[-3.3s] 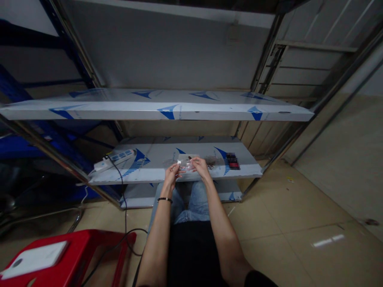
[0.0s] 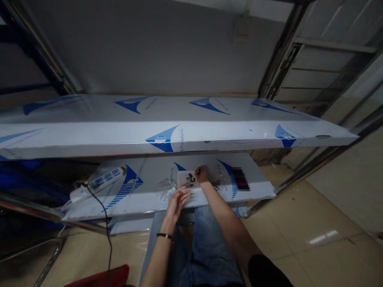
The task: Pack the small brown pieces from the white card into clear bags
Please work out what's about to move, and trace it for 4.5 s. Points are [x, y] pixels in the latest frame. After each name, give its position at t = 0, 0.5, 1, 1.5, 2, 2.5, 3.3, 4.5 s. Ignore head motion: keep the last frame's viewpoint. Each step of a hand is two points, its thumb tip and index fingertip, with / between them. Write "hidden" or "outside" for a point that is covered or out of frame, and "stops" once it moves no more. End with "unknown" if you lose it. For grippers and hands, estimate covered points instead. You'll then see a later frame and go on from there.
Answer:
small clear plastic bag: hidden hidden hidden hidden [214, 179] [212, 176] [186, 196] [188, 207]
left hand: [183, 192]/[185, 188] [194, 197]/[197, 186] [197, 194]/[195, 183] [196, 195]/[194, 183] [189, 200]/[186, 188] [189, 201]/[191, 194] [183, 199]/[185, 191] [191, 202]/[192, 206]
right hand: [200, 163]/[202, 169] [195, 163]/[194, 168] unknown

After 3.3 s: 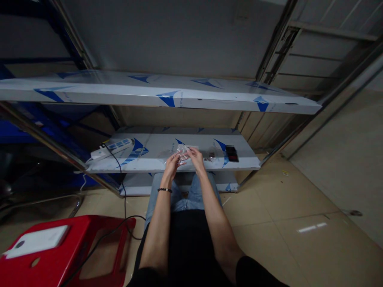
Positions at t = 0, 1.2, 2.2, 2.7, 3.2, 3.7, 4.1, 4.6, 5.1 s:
small clear plastic bag: [183, 155] [184, 161] [183, 165] [184, 165] [183, 165] [183, 163] [183, 164] [185, 160] [182, 155]
left hand: [180, 154]/[183, 152] [186, 155]/[187, 161] [186, 159]/[186, 166] [186, 160]/[186, 164] [186, 160]/[185, 165] [184, 160]/[183, 163] [182, 161]/[182, 164] [184, 158]/[184, 160] [176, 155]/[177, 156]
right hand: [187, 151]/[188, 148] [183, 158]/[185, 160] [232, 148]/[232, 148] [235, 147]/[236, 146] [197, 143]/[196, 141] [180, 158]/[183, 158] [187, 160]/[186, 159] [190, 156]/[188, 154] [187, 151]/[188, 151]

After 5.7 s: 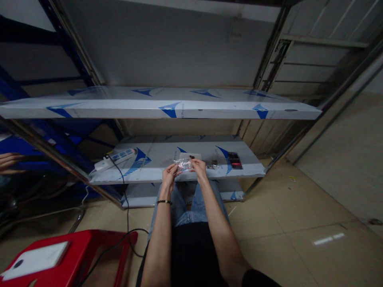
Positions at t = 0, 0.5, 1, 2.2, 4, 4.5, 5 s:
small clear plastic bag: [184, 165] [183, 165] [182, 166] [184, 170] [188, 172] [188, 169] [159, 157]
left hand: [178, 166]/[178, 165] [177, 166]/[177, 166] [177, 166]/[176, 165] [182, 165]/[181, 163] [192, 173]/[191, 177] [190, 171]/[191, 174] [161, 153]/[160, 155]
right hand: [190, 161]/[190, 162] [188, 161]/[189, 162] [188, 161]/[188, 162] [194, 161]/[189, 165] [193, 167]/[191, 171] unknown

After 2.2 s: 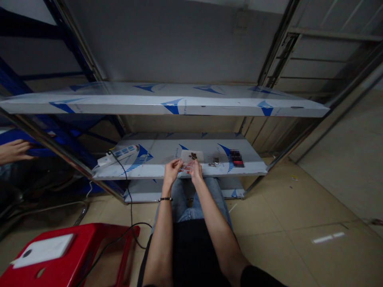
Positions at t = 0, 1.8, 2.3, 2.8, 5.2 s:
small clear plastic bag: [186, 167] [190, 169] [190, 166] [161, 154] [171, 162]
left hand: [184, 162]/[182, 160] [194, 170]/[193, 174] [192, 168]/[192, 171] [162, 149]/[162, 152] [182, 179]/[182, 175]

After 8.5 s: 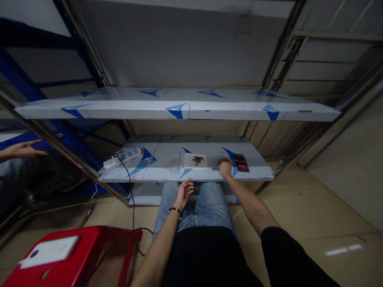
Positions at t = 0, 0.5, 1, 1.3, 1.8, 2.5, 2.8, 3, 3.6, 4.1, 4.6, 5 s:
small clear plastic bag: [223, 163] [218, 151] [185, 164] [190, 166] [187, 167] [187, 167] [187, 166] [188, 170] [191, 171] stops
left hand: [190, 184]/[191, 180] [191, 183]/[191, 179] [181, 163]/[187, 162] [192, 167]/[192, 165] [192, 168]/[191, 166] [192, 168]/[191, 166] [190, 168]/[189, 165] [188, 169]/[187, 167] [190, 169]/[188, 165] [192, 169]/[188, 165] [194, 171]/[190, 165] [195, 171]/[191, 165]
right hand: [221, 163]/[220, 163] [216, 149]/[215, 148] unknown

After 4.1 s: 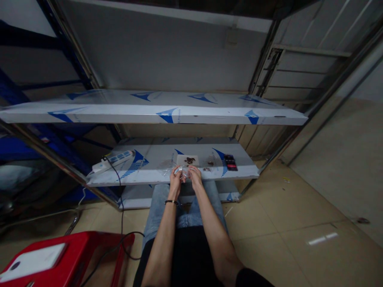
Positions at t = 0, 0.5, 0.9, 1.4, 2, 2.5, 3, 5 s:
left hand: [183, 170]/[179, 166] [185, 171]/[181, 166] [185, 172]/[182, 166] [177, 168]/[175, 165] [178, 167]/[177, 168] [186, 172]/[184, 174] [184, 173]/[184, 178] [178, 167]/[180, 166]
right hand: [189, 170]/[189, 167] [188, 167]/[189, 165] [187, 166]/[188, 164] [187, 166]/[188, 163] [182, 166]/[184, 167] [181, 169]/[183, 172] [183, 171]/[184, 174] [187, 164]/[186, 163]

